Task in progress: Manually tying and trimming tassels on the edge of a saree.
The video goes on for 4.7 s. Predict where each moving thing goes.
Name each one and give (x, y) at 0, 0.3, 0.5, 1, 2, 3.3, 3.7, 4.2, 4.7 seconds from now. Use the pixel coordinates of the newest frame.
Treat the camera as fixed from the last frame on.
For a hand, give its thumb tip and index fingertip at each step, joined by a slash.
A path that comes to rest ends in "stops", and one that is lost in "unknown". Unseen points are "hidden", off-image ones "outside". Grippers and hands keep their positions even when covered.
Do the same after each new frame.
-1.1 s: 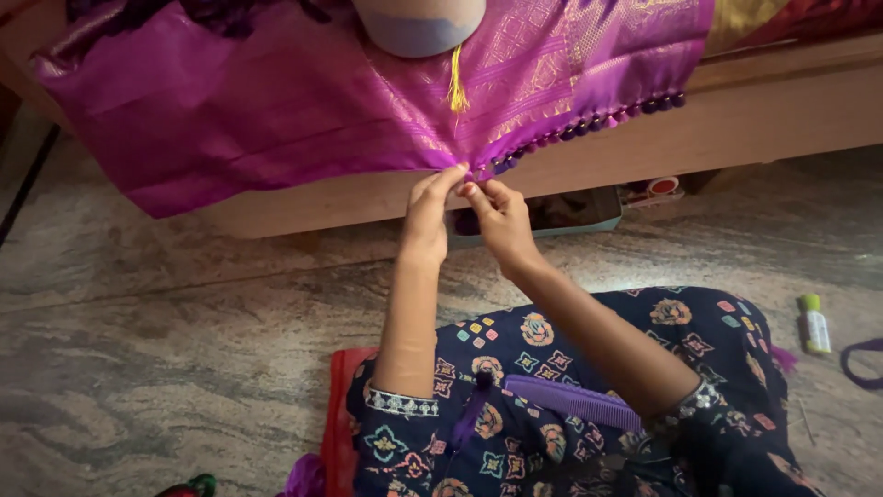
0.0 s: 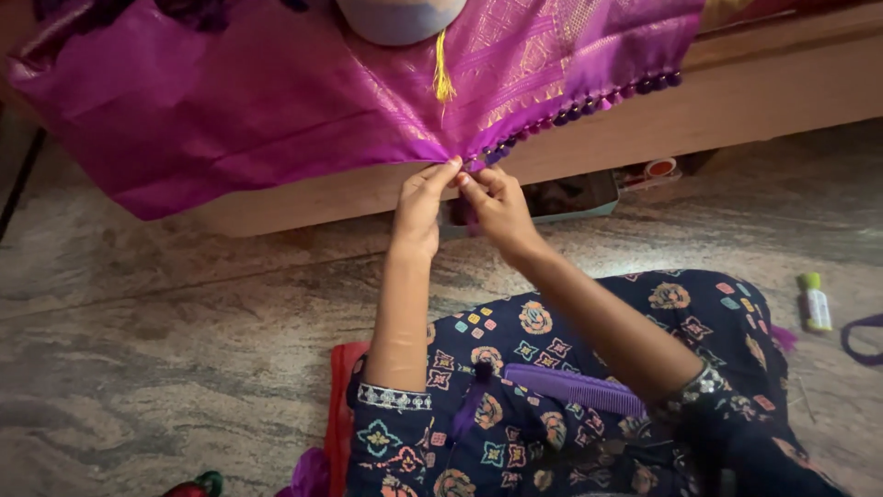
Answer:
purple plastic comb: (575, 389) (575, 389) (567, 385) (535, 202) (538, 174) (549, 202) (551, 278) (553, 400) (553, 400)
magenta thread tassel: (466, 200) (450, 205) (462, 198) (449, 211) (450, 199) (451, 214) (464, 217) (457, 213) (454, 210)
left hand: (454, 164)/(464, 166) (453, 163)/(460, 169) (450, 160)/(463, 166) (444, 168)/(454, 169) (434, 163)/(442, 166) (440, 171)/(451, 178) (451, 177)/(464, 185) (458, 193)/(468, 192) (442, 190)/(442, 173)
right hand: (465, 179)/(459, 185) (530, 315)/(532, 299) (569, 396)/(546, 362) (533, 203)/(506, 201) (534, 181)/(502, 177) (522, 189)/(504, 193) (545, 266)/(536, 269) (479, 210)/(469, 198) (447, 184)/(441, 196)

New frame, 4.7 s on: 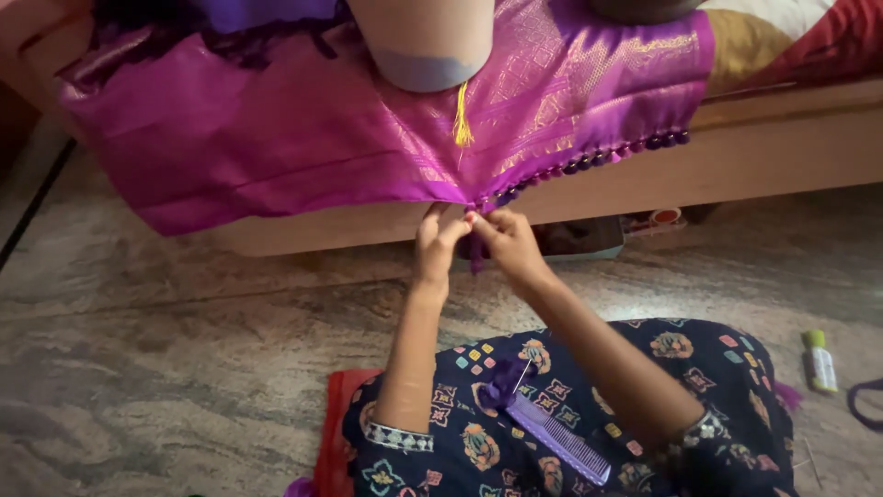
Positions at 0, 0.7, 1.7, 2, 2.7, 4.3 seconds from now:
right hand: (471, 216)/(464, 227) (493, 209)/(499, 198) (676, 395)/(656, 399) outside outside outside

